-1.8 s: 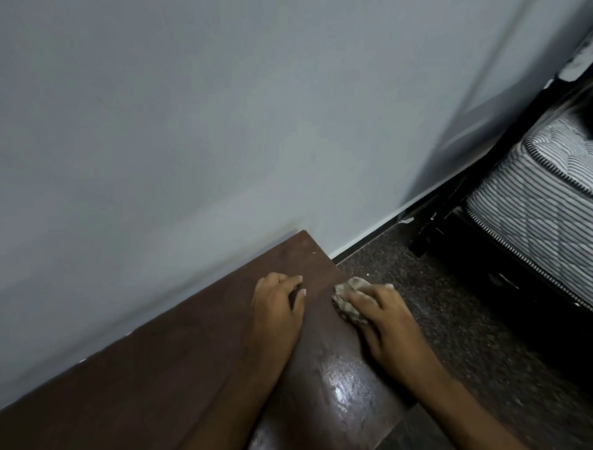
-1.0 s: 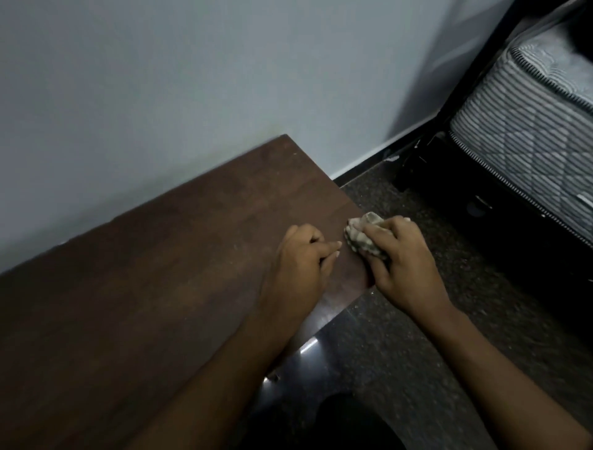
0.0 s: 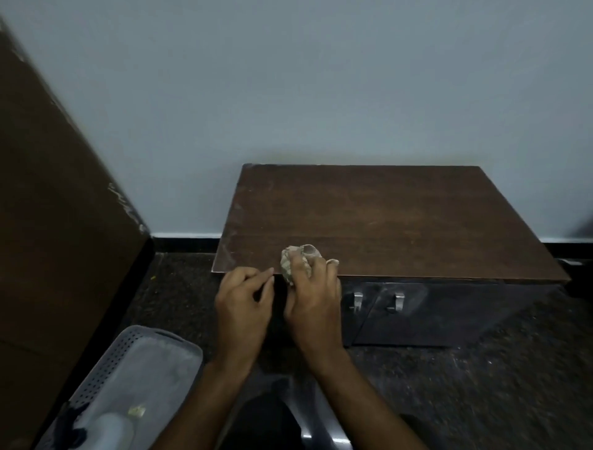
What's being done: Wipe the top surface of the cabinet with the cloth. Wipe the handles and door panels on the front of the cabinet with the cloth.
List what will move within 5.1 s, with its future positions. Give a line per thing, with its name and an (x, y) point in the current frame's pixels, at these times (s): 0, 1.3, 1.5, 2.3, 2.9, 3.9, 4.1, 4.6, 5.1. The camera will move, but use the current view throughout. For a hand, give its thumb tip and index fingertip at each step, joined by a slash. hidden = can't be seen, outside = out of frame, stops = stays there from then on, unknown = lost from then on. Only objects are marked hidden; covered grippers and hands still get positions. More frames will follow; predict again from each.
striped cleaning cloth: (299, 261) (351, 265) (377, 266) (408, 308) (371, 330) (375, 321) (371, 319) (361, 306) (354, 300)
left hand: (269, 284)/(272, 274) (304, 285)/(305, 277) (324, 296)/(327, 290) (361, 326)/(360, 309) (364, 339)/(360, 322) (360, 317)/(358, 310) (362, 310)/(356, 308) (349, 312)/(356, 315) (342, 310)/(342, 303)
right hand: (293, 283)/(295, 252) (355, 290)/(352, 260) (389, 287)/(379, 259) (405, 316)/(412, 288) (362, 337)/(371, 308) (371, 312)/(379, 305) (378, 309)/(383, 300) (354, 314)/(360, 300) (362, 307)/(366, 292)

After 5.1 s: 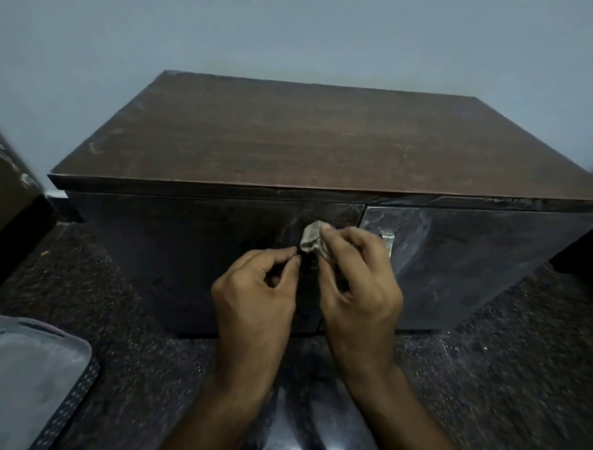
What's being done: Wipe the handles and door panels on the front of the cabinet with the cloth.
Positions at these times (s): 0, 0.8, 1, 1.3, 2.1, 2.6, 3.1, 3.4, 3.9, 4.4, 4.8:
striped cleaning cloth: (316, 239) (323, 261) (331, 261) (330, 294) (340, 264) (339, 270) (343, 251) (342, 248) (326, 241) (323, 224) (309, 233)
left hand: (297, 259)/(297, 248) (309, 270)/(314, 255) (312, 270)/(316, 259) (320, 266)/(320, 254) (322, 261)/(318, 252) (315, 270)/(314, 260) (307, 265)/(305, 254) (305, 273)/(307, 263) (300, 248)/(300, 239) (288, 246)/(286, 244) (293, 248)/(291, 244)
right hand: (329, 250)/(335, 225) (332, 272)/(339, 253) (337, 270)/(339, 249) (336, 255)/(346, 238) (343, 250)/(349, 249) (341, 261)/(344, 265) (351, 242)/(352, 245) (349, 234)/(351, 238) (333, 250)/(333, 226) (335, 230)/(340, 204) (321, 240)/(323, 216)

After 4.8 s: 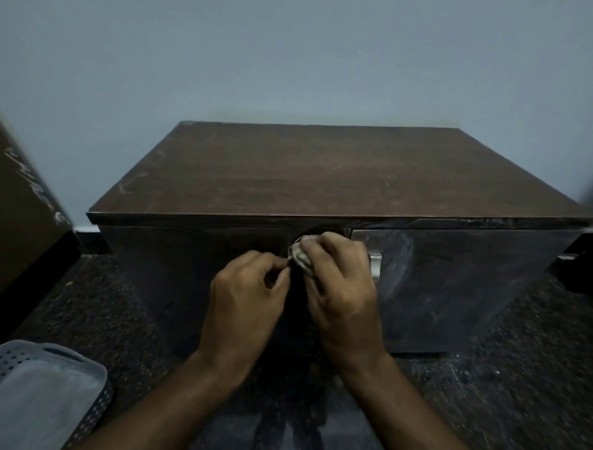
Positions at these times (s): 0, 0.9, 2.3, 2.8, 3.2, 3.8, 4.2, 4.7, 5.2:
striped cleaning cloth: (301, 255) (292, 264) (296, 284) (311, 299) (307, 315) (312, 344) (316, 343) (307, 317) (311, 329)
left hand: (289, 269)/(287, 266) (277, 266)/(277, 256) (275, 288)/(277, 286) (290, 290)/(292, 282) (300, 302)/(296, 279) (313, 295)/(316, 300) (302, 290)/(308, 290) (292, 285)/(298, 278) (298, 294)/(301, 264)
right hand: (312, 261)/(313, 239) (299, 260)/(301, 245) (287, 300)/(289, 280) (325, 312)/(322, 293) (323, 308)/(320, 297) (322, 306)/(315, 303) (345, 287)/(326, 297) (323, 298)/(317, 285) (323, 285)/(309, 268)

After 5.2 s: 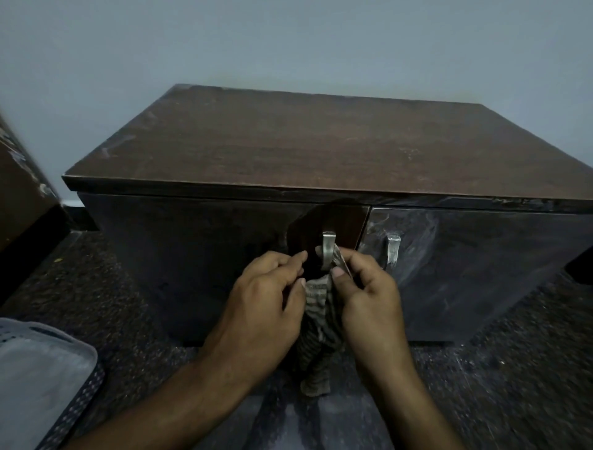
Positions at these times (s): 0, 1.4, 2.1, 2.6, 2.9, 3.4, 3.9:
striped cleaning cloth: (320, 315) (327, 264) (325, 277) (316, 281) (313, 264) (317, 253) (316, 249)
left hand: (306, 277)/(310, 245) (303, 279)/(310, 238) (298, 294)/(311, 249) (290, 292)/(301, 259) (287, 290)/(293, 262) (300, 278)/(306, 250) (294, 278)/(300, 247)
right hand: (333, 268)/(319, 249) (324, 286)/(326, 248) (318, 314)/(323, 278) (313, 310)/(313, 283) (288, 301)/(308, 270) (268, 284)/(284, 257) (284, 290)/(311, 245)

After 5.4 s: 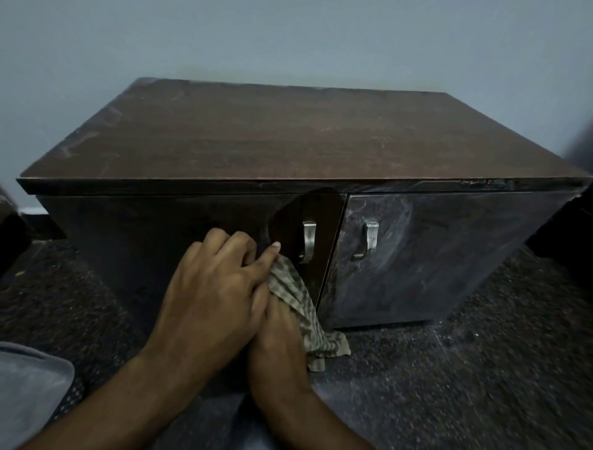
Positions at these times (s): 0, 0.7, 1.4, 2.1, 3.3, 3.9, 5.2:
striped cleaning cloth: (301, 306) (293, 261) (335, 236) (338, 222) (324, 262) (333, 320) (345, 210)
left hand: (265, 280)/(273, 249) (246, 253)/(250, 209) (256, 261)/(269, 221) (257, 264)/(270, 216) (276, 291)/(287, 244) (340, 310)/(342, 285) (330, 244)/(333, 234)
right hand: (242, 306)/(246, 273) (229, 291)/(248, 251) (282, 259)/(309, 217) (291, 249)/(305, 212) (280, 283)/(300, 244) (344, 281)/(332, 273) (345, 228)/(361, 196)

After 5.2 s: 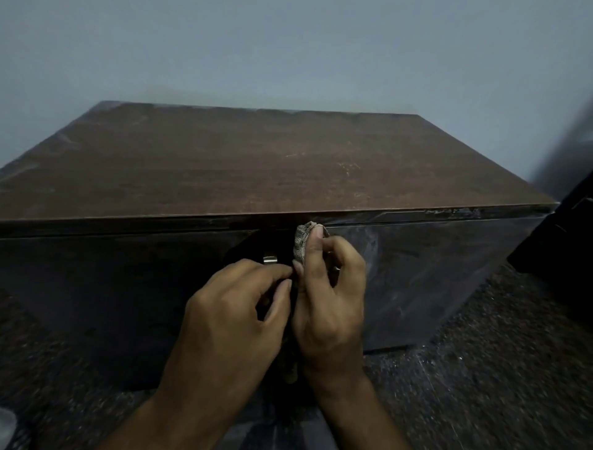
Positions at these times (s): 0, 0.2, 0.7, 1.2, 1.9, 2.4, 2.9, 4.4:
striped cleaning cloth: (306, 243) (307, 289) (316, 235) (327, 292) (330, 297) (314, 256) (311, 273) (321, 268)
left hand: (288, 282)/(292, 270) (287, 280)/(291, 267) (300, 273)/(298, 247) (298, 286)/(303, 249) (291, 292)/(297, 255) (281, 295)/(290, 259) (283, 304)/(294, 269) (289, 323)/(297, 275)
right hand: (307, 261)/(322, 228) (338, 249)/(336, 222) (327, 249)/(330, 234) (361, 241)/(362, 235) (362, 240)/(363, 232) (321, 264)/(322, 255) (311, 280)/(312, 276) (333, 271)/(336, 256)

